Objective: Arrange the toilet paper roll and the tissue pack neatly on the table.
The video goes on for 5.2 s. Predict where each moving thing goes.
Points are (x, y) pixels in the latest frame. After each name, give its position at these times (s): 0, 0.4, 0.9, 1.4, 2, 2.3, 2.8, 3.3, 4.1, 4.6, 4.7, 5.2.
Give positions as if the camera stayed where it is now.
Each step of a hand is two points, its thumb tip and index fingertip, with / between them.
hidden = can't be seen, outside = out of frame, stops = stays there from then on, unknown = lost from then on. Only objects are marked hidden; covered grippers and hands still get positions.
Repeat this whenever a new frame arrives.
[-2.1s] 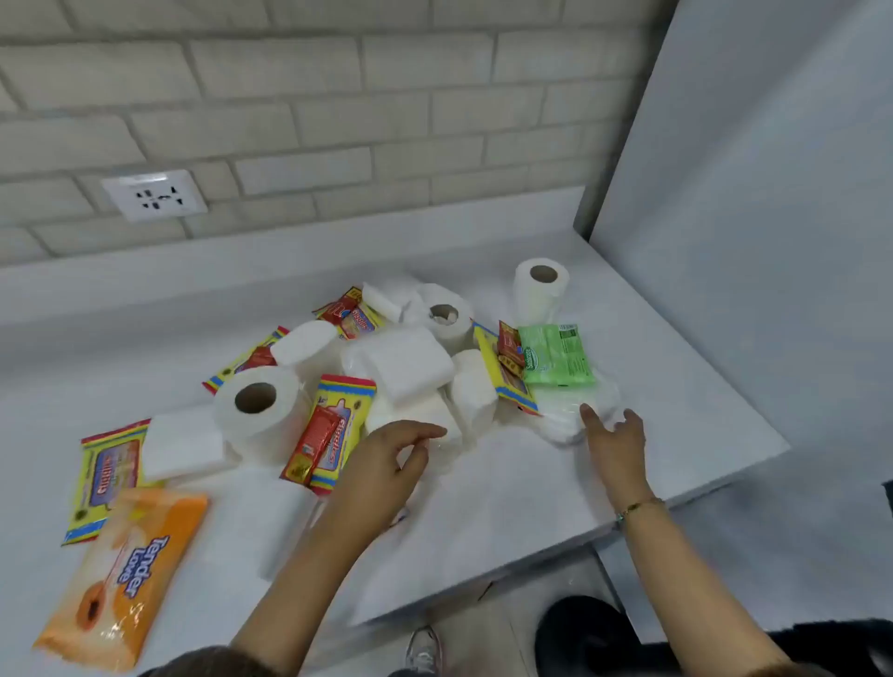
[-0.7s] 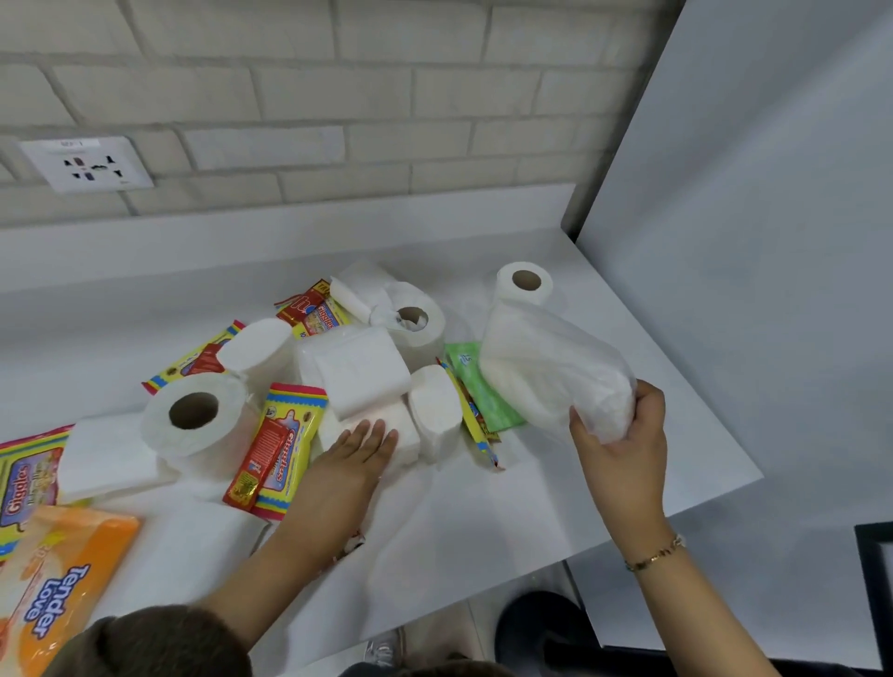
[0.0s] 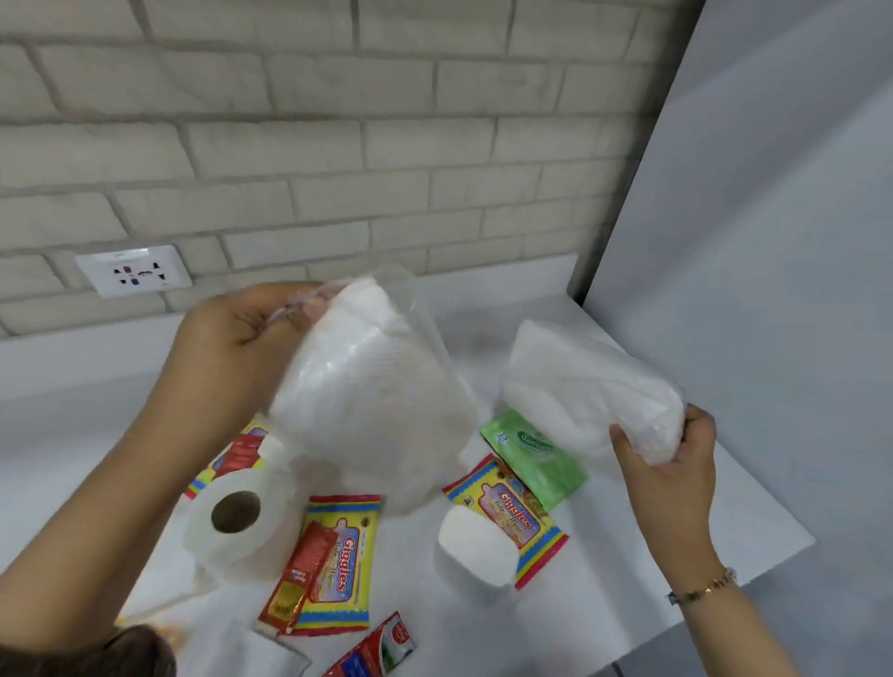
plastic-wrapped white tissue pack: (592, 391) (657, 351) (703, 348) (662, 293) (599, 346) (602, 342) (608, 349) stops
plastic-wrapped white tissue pack: (374, 391) (490, 275) (596, 306) (540, 321) (536, 348) (540, 342) (541, 355) stops
small toilet paper roll: (545, 362) (545, 362) (545, 362) (545, 362) (545, 362) (545, 362) (545, 362) (516, 413) (544, 371) (470, 362) (470, 362) (473, 355)
toilet paper roll with loose sheet: (441, 402) (441, 402) (441, 402) (441, 402) (441, 402) (441, 402) (441, 402) (445, 405) (419, 354) (384, 374) (387, 374) (412, 364)
left hand: (322, 295)/(358, 293) (477, 217)/(493, 206) (605, 294)/(602, 285) (559, 349)/(580, 340) (564, 381)/(579, 368) (591, 373)/(581, 362) (447, 421)/(457, 411) (447, 444)/(448, 401) (418, 363)/(423, 336) (389, 399)/(384, 375) (391, 397)/(387, 375) (416, 388)/(412, 363)
right hand: (614, 426)/(661, 411) (682, 377)/(730, 364) (727, 364)/(763, 353) (675, 322)/(686, 297) (657, 392)/(607, 373) (650, 386)/(611, 362) (525, 430)/(526, 393) (526, 434)/(523, 417) (555, 388)/(550, 375) (476, 370)/(472, 356) stops

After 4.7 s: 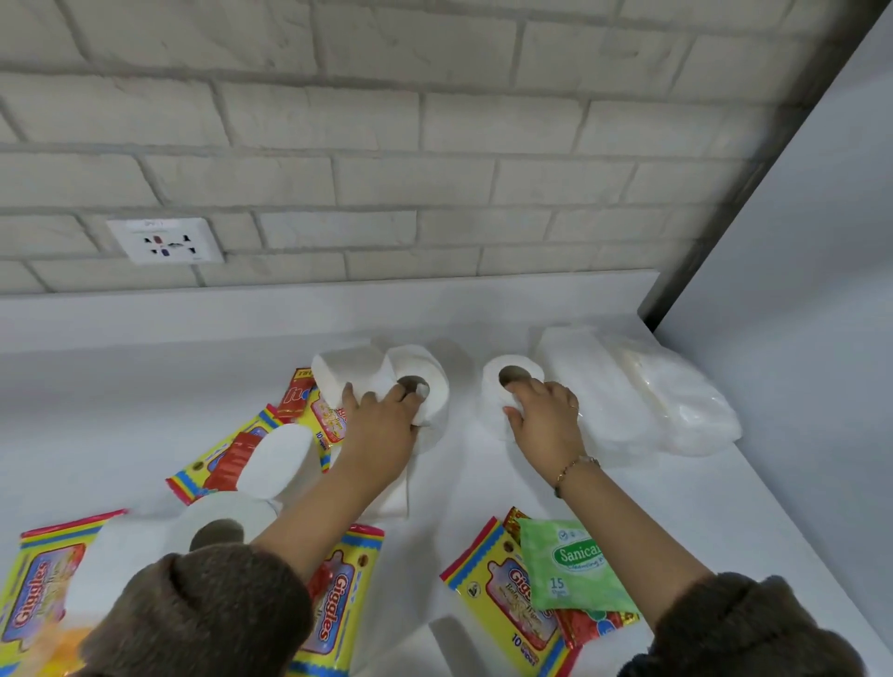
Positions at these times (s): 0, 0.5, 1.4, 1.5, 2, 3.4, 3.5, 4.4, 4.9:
toilet paper roll with loose sheet: (413, 391) (443, 384) (438, 392) stops
large toilet paper roll: (220, 530) (220, 530) (237, 547) (237, 544) (350, 487) (491, 350) stops
flat coreless tissue roll: (407, 656) (407, 656) (407, 656) (407, 656) (407, 656) (407, 656) outside (416, 526) (442, 517)
left hand: (412, 421)/(413, 393) (443, 415)/(443, 383) (197, 520)/(219, 498) (191, 521)/(217, 498) (226, 475)/(253, 460) (293, 547)/(318, 527) (290, 560)/(315, 540) (388, 424)/(385, 375) (402, 433)/(373, 386)
right hand: (512, 405)/(508, 387) (511, 399)/(510, 381) (233, 606)/(218, 546) (231, 595)/(226, 556) (353, 525)/(367, 493) outside/(392, 596) outside/(389, 616) (407, 524)/(456, 482) (440, 510)/(480, 475)

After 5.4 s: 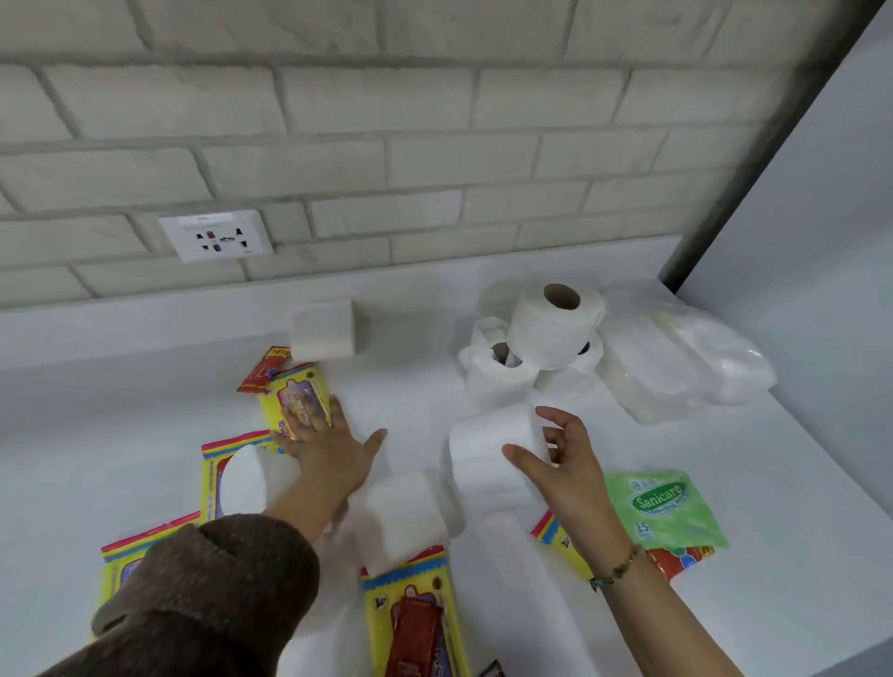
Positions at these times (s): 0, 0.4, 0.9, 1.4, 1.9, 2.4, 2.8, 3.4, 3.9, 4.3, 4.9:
flat coreless tissue roll: (498, 455) (465, 414) (414, 376) (424, 373) (425, 373) stops
flat coreless tissue roll: (400, 519) (412, 507) (324, 491) (337, 410) (375, 383) stops
flat coreless tissue roll: (322, 329) (322, 329) (322, 329) (322, 329) (322, 329) (322, 329) (322, 329) (324, 336) (306, 399) stops
flat coreless tissue roll: (258, 483) (258, 483) (258, 483) (258, 483) (258, 483) (258, 483) (258, 483) (258, 483) (258, 483) (258, 483) (142, 524)
yellow Giggles wet wipe pack: (299, 402) (280, 407) (280, 407) (280, 407) (280, 407) (282, 401) (175, 419) (187, 419) stops
left hand: (380, 424)/(327, 394) (446, 517)/(435, 466) (326, 526)/(340, 464) (358, 439)/(330, 394) (396, 411)/(368, 367) (320, 427)/(320, 398) (243, 436)/(213, 391) (355, 358)/(326, 331) (294, 411)/(275, 396) (292, 397)/(268, 390) (146, 509)/(73, 495)
right hand: (504, 445)/(535, 410) (462, 409)/(487, 383) (403, 389)/(414, 367) (413, 395)/(424, 359) (414, 397)/(424, 361) (416, 406)/(426, 370) (415, 411)/(424, 376) (438, 441)/(440, 420) (426, 481)/(425, 472) (412, 486)/(411, 477) (265, 587)/(291, 534)

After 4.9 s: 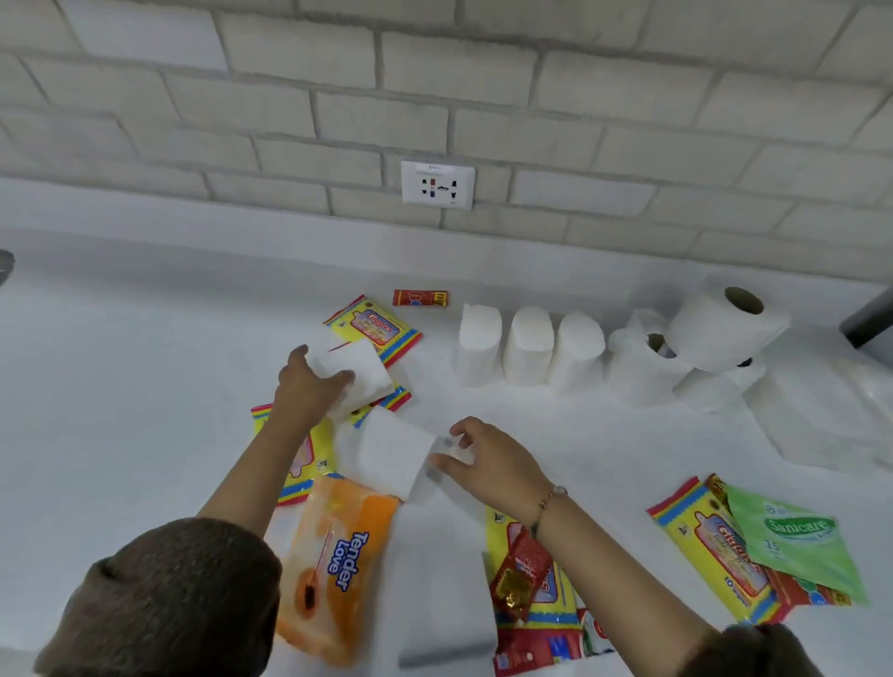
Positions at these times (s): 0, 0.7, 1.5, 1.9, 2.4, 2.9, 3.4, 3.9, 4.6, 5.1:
flat coreless tissue roll: (354, 377) (364, 358) (426, 334) stops
flat coreless tissue roll: (395, 451) (392, 449) (496, 374) (482, 349) (374, 305) (363, 324) (373, 321) stops
flat coreless tissue roll: (446, 603) (446, 603) (446, 603) (446, 603) (446, 603) (446, 603) (446, 603) (446, 603) (446, 603) (418, 587)
yellow Giggles wet wipe pack: (377, 402) (377, 402) (377, 402) (359, 391) (282, 394) (235, 393) stops
orange Tender Love wipe pack: (335, 565) (335, 565) (335, 565) (335, 565) (335, 565) (335, 565) (335, 565) (335, 565) (335, 565) (343, 583)
left hand: (351, 372)/(305, 346) (359, 361)/(353, 361) (451, 327)/(426, 300) (384, 355)/(385, 325) (303, 373)/(315, 349) (262, 371)/(263, 349) (263, 373)/(261, 347) (268, 373)/(262, 350) (367, 444)/(387, 418) (347, 577)/(392, 509)
right hand: (432, 452)/(450, 426) (387, 452)/(427, 419) (514, 364)/(540, 359) (501, 340)/(532, 336) (382, 298)/(408, 286) (350, 347)/(375, 320) (361, 354)/(374, 305) (367, 353)/(392, 304) (409, 569)/(500, 556) (396, 562)/(470, 536)

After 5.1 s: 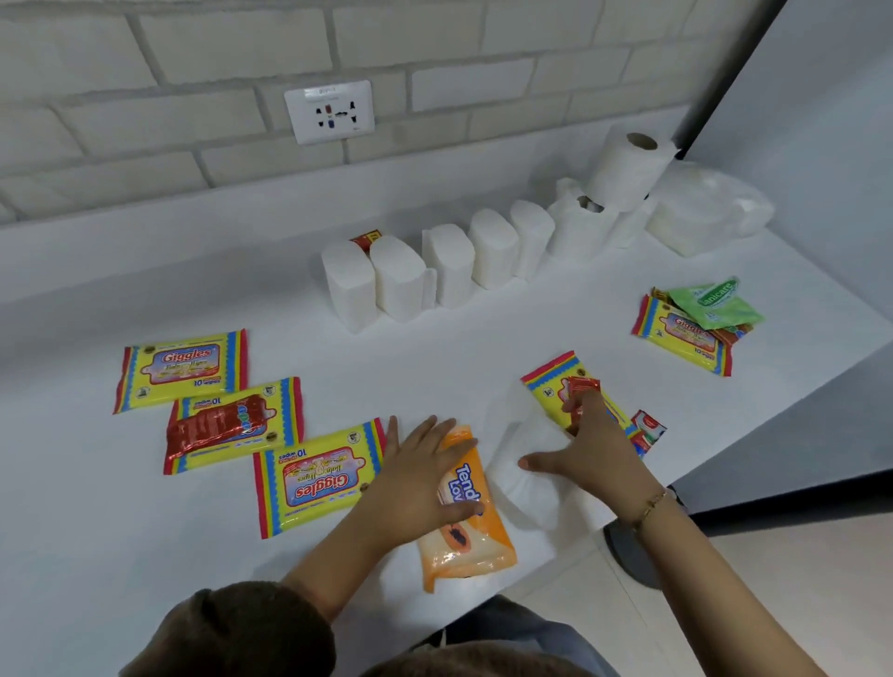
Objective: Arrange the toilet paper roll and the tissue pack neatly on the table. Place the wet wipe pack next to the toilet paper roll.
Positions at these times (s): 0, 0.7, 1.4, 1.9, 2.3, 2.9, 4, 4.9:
flat coreless tissue roll: (533, 472) (306, 312) (294, 295) (301, 299) stops
yellow Giggles wet wipe pack: (181, 367) (181, 367) (181, 367) (181, 367) (181, 367) (157, 361) (246, 352) (242, 354)
yellow Giggles wet wipe pack: (234, 424) (234, 424) (234, 424) (234, 424) (234, 424) (113, 429) (157, 393) (160, 397)
yellow Giggles wet wipe pack: (322, 476) (322, 476) (322, 476) (322, 476) (322, 476) (322, 476) (322, 476) (169, 536)
orange Tender Love wipe pack: (460, 514) (329, 485) (294, 488) (283, 486) (308, 493) (335, 499) stops
red sachet: (216, 424) (216, 424) (216, 424) (216, 424) (56, 437) outside stops
left hand: (482, 499)/(473, 432) (341, 469)/(323, 412) (303, 468)/(280, 415) (191, 445)/(198, 425) (144, 438)/(149, 418) (151, 465)/(145, 432) (162, 440)/(160, 394) (173, 536)/(143, 497)
right hand: (520, 461)/(562, 408) (290, 310)/(305, 283) (279, 315)/(287, 277) (242, 505)/(270, 432) (273, 525)/(304, 447) (201, 383)/(152, 363) (230, 383)/(234, 344) (248, 449)/(271, 408)

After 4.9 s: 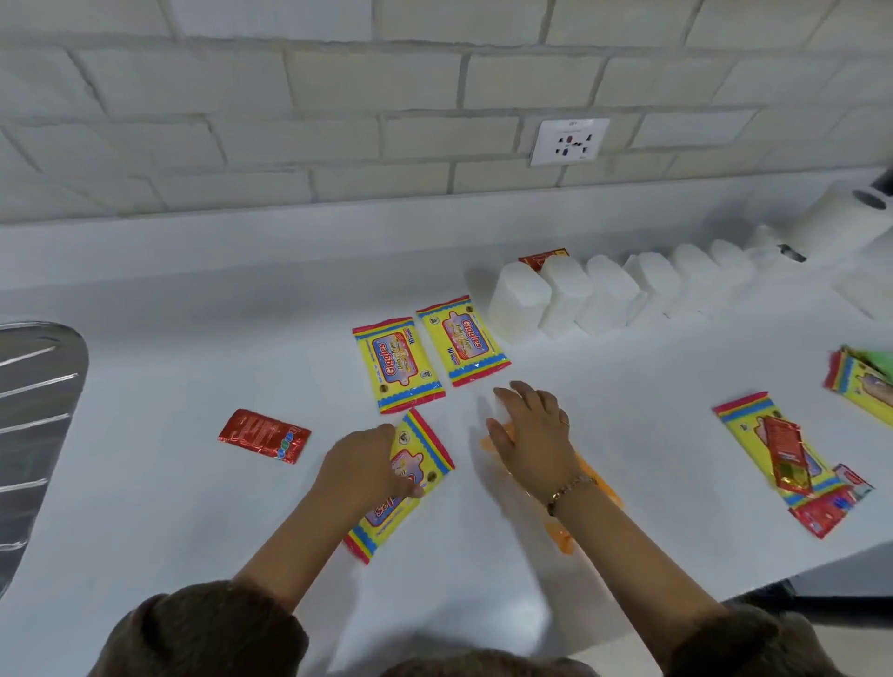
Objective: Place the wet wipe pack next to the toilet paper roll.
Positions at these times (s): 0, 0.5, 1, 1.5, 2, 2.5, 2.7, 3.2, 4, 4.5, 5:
yellow Giggles wet wipe pack: (395, 483) (558, 428) (705, 405) (716, 394) (561, 360) (410, 354) (409, 358) (406, 348) (458, 348) hidden hidden
yellow Giggles wet wipe pack: (777, 448) (777, 448) (777, 448) (777, 431) (655, 381) (464, 305) (459, 323) (461, 334) (457, 340) (457, 340) hidden
yellow Giggles wet wipe pack: (862, 384) (862, 384) (862, 384) (862, 384) (862, 384) (862, 384) (862, 384) (862, 384) (862, 384) (842, 389) (851, 397)
red and gold sachet: (787, 454) (787, 454) (792, 431) (816, 424) stops
left hand: (426, 481)/(396, 444) (558, 394)/(546, 380) (693, 375)/(676, 371) (695, 364)/(676, 360) (527, 350)/(520, 329) (408, 357)/(381, 330) (424, 373)/(378, 349) (433, 373)/(382, 333) (674, 386)/(686, 373) (844, 394)/(846, 384) (853, 357)/(858, 353)
right hand: (494, 421)/(499, 390) (659, 448)/(671, 423) (750, 446)/(781, 410) (750, 440)/(776, 398) (655, 360)/(641, 359) (465, 317)/(469, 307) (443, 323)/(454, 311) (439, 346)/(456, 318) (761, 396)/(756, 396) (886, 427)/(875, 394) (884, 408)/outside

